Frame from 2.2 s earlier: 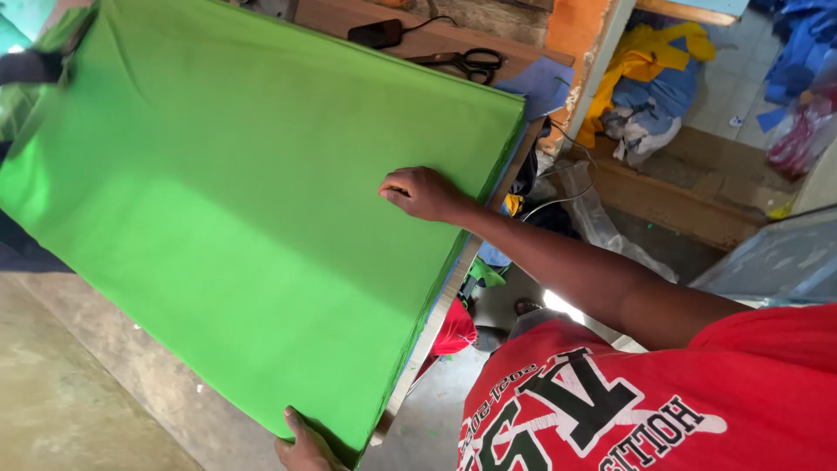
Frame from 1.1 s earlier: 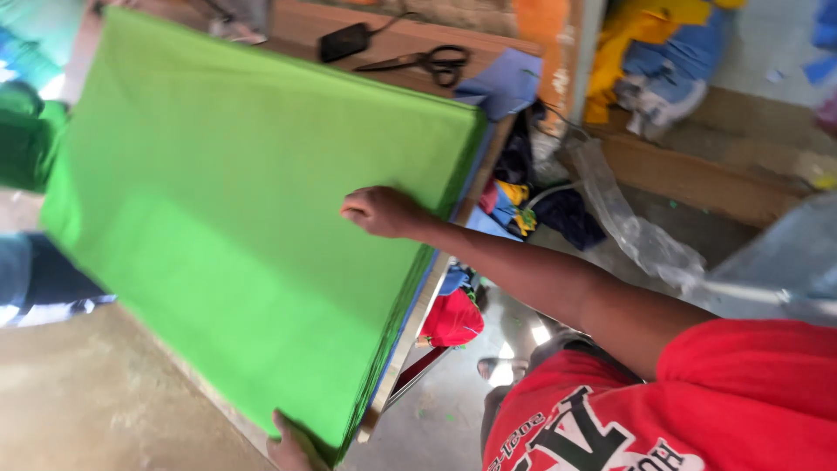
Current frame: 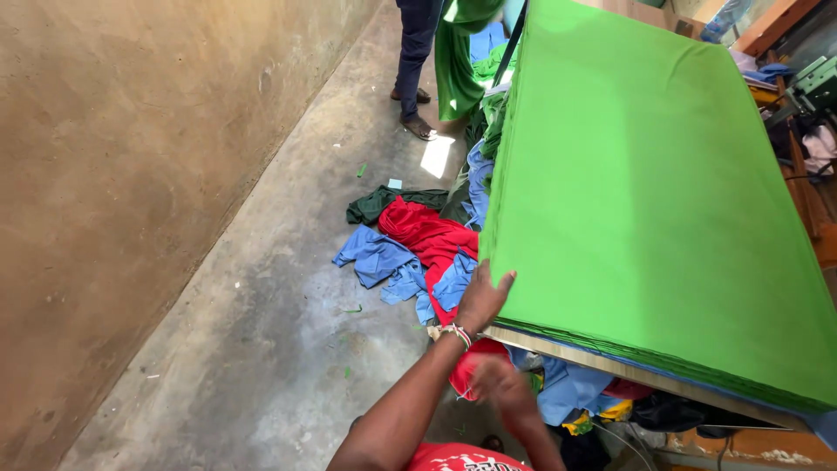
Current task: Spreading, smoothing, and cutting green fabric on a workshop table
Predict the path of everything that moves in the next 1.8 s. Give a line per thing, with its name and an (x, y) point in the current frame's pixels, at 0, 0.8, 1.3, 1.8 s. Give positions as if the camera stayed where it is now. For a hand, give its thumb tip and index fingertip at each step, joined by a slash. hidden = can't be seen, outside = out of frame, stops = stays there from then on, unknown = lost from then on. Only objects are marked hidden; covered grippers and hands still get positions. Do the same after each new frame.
left hand: (513, 272)/(485, 261) (545, 315)/(534, 295) unknown
right hand: (487, 378)/(479, 374) (501, 321)/(496, 323) (587, 255)/(580, 249) (584, 257)/(577, 249)

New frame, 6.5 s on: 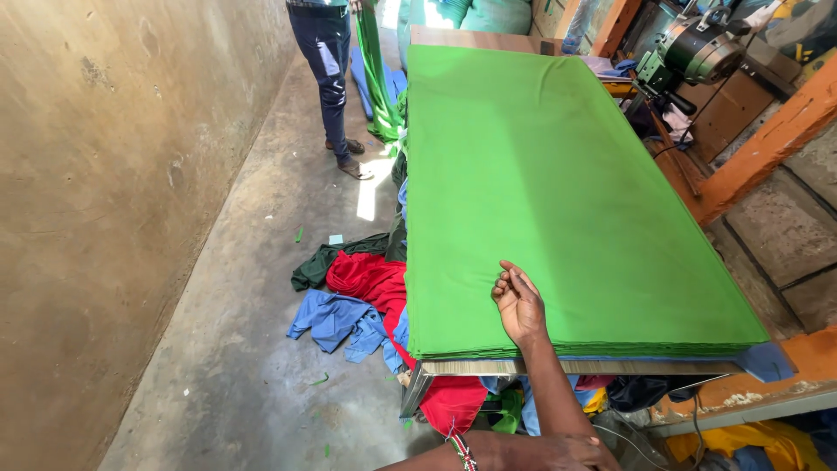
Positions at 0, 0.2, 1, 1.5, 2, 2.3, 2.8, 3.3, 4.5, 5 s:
long green fabric sheet: (377, 76) (377, 76) (377, 76) (377, 76) (331, 298) (374, 331) (337, 338) (327, 296) (318, 332) (177, 285)
right hand: (512, 272)/(504, 262) (511, 273)/(503, 264) (521, 272)/(515, 264) (504, 256)/(491, 249) (400, 244)/(321, 256) (368, 324)/(379, 304) (356, 344)/(341, 335) (417, 280)/(405, 267) (392, 361)/(359, 342) (404, 399)/(391, 388)

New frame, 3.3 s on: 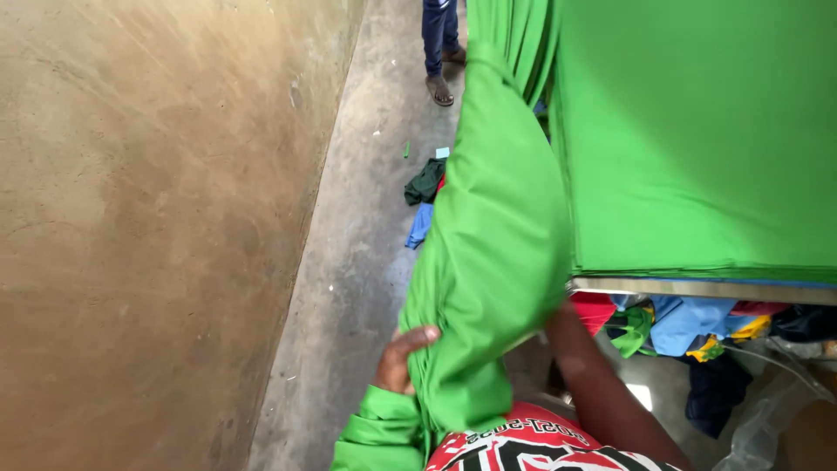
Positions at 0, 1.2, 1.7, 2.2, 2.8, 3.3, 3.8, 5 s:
long green fabric sheet: (494, 216) (484, 251) (352, 206) (381, 225) (445, 193) (436, 201) (459, 208) (497, 205)
left hand: (435, 334)/(448, 308) (445, 389)/(441, 365) (45, 348)/(44, 331) (143, 310)/(142, 321) (373, 248)/(363, 234) (295, 279)/(276, 272) (353, 229)/(358, 232) (457, 217)/(456, 212)
right hand: (598, 198)/(575, 183) (561, 283)/(519, 261) (560, 318)/(542, 305) (558, 273)/(524, 262) (586, 226)/(565, 216) (584, 258)/(586, 244) (539, 252)/(544, 237) (525, 276)/(523, 263)

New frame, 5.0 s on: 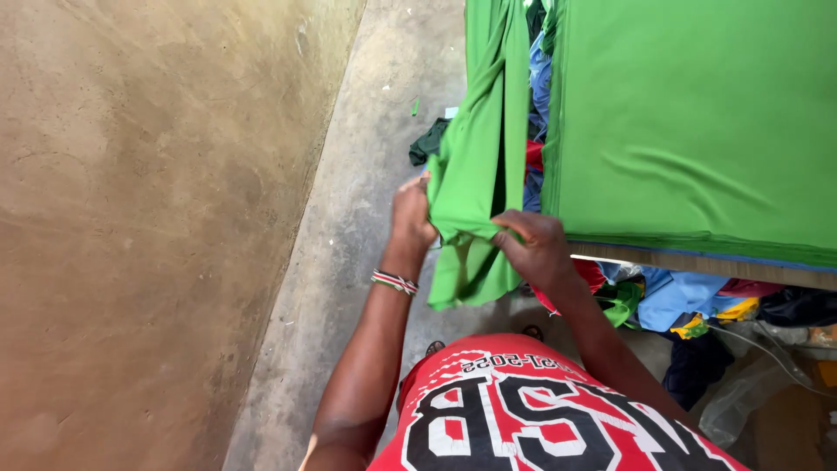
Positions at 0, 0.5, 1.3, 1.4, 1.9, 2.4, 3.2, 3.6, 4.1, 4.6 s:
long green fabric sheet: (477, 164) (504, 140) (494, 148) (495, 145) (493, 140) (496, 147) (489, 136) (465, 142) (457, 125) (461, 114)
left hand: (438, 173)/(439, 169) (448, 242)/(448, 238) (452, 214)/(451, 218) (453, 216)/(453, 218) (451, 221)/(452, 225) (460, 228)/(458, 228) (460, 239)/(462, 231) (337, 207)/(342, 214) (369, 219)/(373, 216) (447, 217)/(436, 237)
right hand: (495, 234)/(492, 221) (517, 249)/(515, 237) (543, 232)/(542, 223) (541, 235)/(540, 229) (526, 246)/(537, 231) (519, 247)/(529, 254) (506, 251)/(513, 243) (622, 230)/(634, 226) (543, 249)/(551, 246) (474, 253)/(479, 249)

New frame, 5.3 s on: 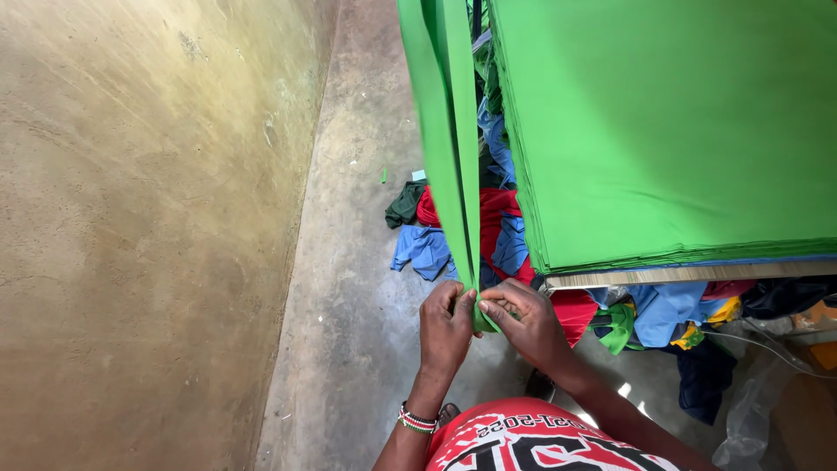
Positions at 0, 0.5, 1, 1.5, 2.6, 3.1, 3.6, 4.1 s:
long green fabric sheet: (449, 150) (461, 187) (446, 188) (438, 186) (452, 174) (458, 183) (463, 185) (456, 181)
left hand: (472, 290)/(474, 308) (477, 323)/(472, 339) (469, 310)/(457, 300) (442, 292)/(436, 286) (445, 297)/(444, 289) (443, 300)/(453, 290) (437, 302)/(446, 293) (437, 302)/(447, 293)
right hand: (482, 302)/(479, 298) (485, 332)/(491, 332) (467, 320)/(467, 315) (455, 300)/(454, 295) (457, 307)/(452, 309) (454, 316)/(454, 324) (449, 325)/(459, 334) (452, 317)/(458, 326)

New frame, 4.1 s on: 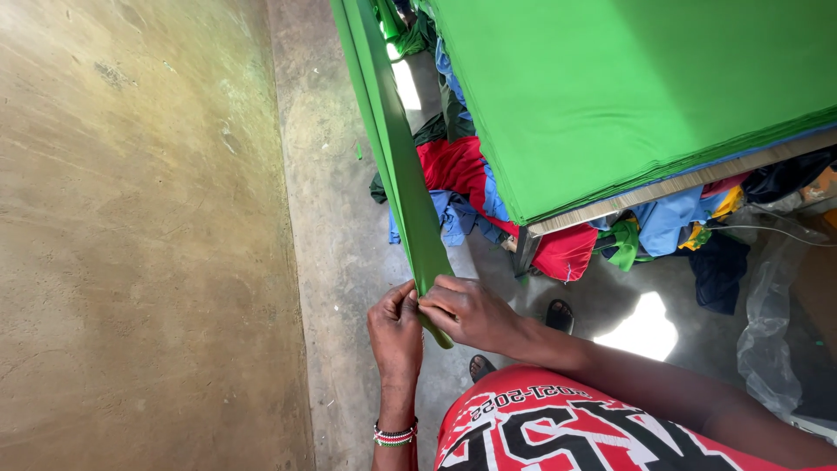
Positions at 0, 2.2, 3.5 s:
long green fabric sheet: (396, 164) (451, 136) (664, 46)
left hand: (410, 292)/(419, 279) (278, 258)/(275, 254) (518, 184)/(517, 181)
right hand: (426, 305)/(433, 313) outside outside

